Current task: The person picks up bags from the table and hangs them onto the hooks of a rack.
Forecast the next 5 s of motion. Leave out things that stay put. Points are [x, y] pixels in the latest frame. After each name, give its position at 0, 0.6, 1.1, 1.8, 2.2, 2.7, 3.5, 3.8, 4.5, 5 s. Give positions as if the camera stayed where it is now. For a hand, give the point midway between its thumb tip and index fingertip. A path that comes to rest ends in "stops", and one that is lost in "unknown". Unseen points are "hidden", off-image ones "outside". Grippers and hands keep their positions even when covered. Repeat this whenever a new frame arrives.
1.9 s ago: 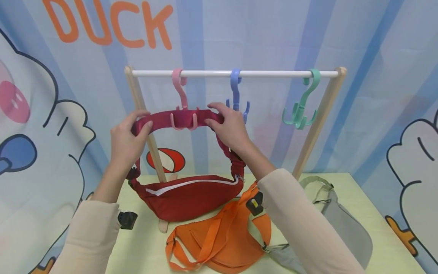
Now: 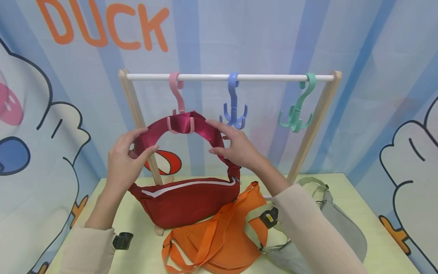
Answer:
left hand: [156, 139] [157, 141] [157, 143] [159, 148] [162, 151] [165, 157] [180, 172] [186, 180] [198, 200] [205, 217]
right hand: [208, 136] [212, 143] [215, 145] [224, 156] [227, 161] [232, 169] [234, 182] [234, 186] [234, 196] [232, 202]

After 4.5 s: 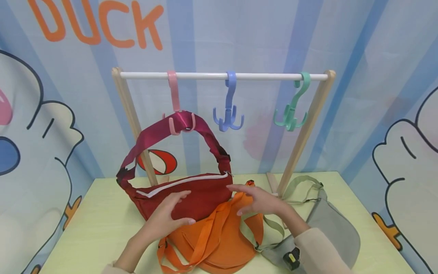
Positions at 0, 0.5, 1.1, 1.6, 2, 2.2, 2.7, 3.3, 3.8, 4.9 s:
left hand: [194, 200] [201, 217] [205, 232] [206, 240] [204, 242] [204, 244] [202, 243] [201, 243] [199, 242] [195, 237]
right hand: [230, 195] [228, 201] [227, 205] [224, 206] [222, 207] [221, 207] [219, 209] [221, 214] [222, 215] [225, 214]

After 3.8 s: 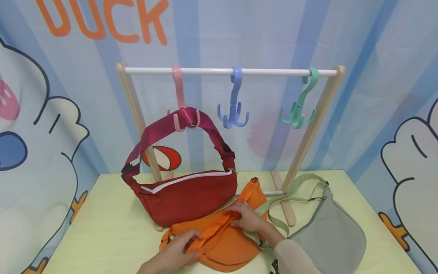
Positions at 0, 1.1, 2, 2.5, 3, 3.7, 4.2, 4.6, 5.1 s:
left hand: [203, 238] [199, 233] [191, 225] [190, 219] [190, 213] [189, 204] [189, 197] [190, 191] [191, 184]
right hand: [226, 212] [229, 211] [233, 207] [235, 202] [235, 196] [237, 188] [238, 180] [239, 174] [242, 168]

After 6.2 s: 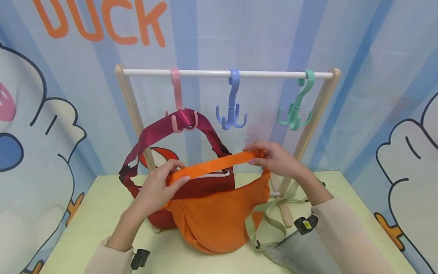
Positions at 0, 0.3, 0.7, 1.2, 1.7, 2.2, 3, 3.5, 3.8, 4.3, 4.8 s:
orange waist bag: [218, 218] [218, 215] [217, 212] [217, 206] [217, 204] [217, 201] [218, 197] [220, 196] [221, 193] stops
left hand: [189, 172] [190, 169] [190, 167] [192, 163] [194, 161] [195, 156] [195, 147] [195, 141] [195, 137] [196, 129] [201, 121]
right hand: [244, 156] [246, 153] [246, 149] [248, 144] [249, 140] [250, 134] [249, 124] [249, 120] [249, 116] [247, 112] [245, 109]

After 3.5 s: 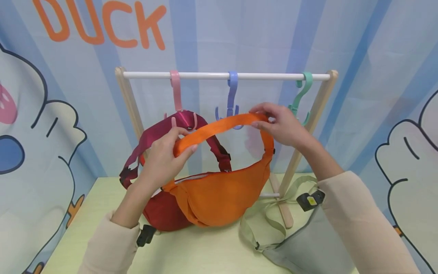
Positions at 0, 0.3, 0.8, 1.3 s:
left hand: [194, 142] [194, 138] [195, 131] [200, 123]
right hand: [248, 121] [248, 118] [245, 114] [244, 111]

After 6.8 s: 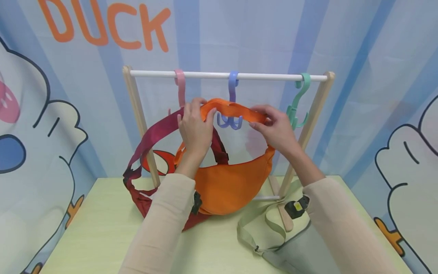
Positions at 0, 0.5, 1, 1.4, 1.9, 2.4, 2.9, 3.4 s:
orange waist bag: [227, 188] [227, 188] [227, 188] [226, 188] [226, 189] [225, 190] [225, 193] [225, 198]
left hand: [211, 108] [214, 113] [216, 119] [217, 121] [216, 123] stops

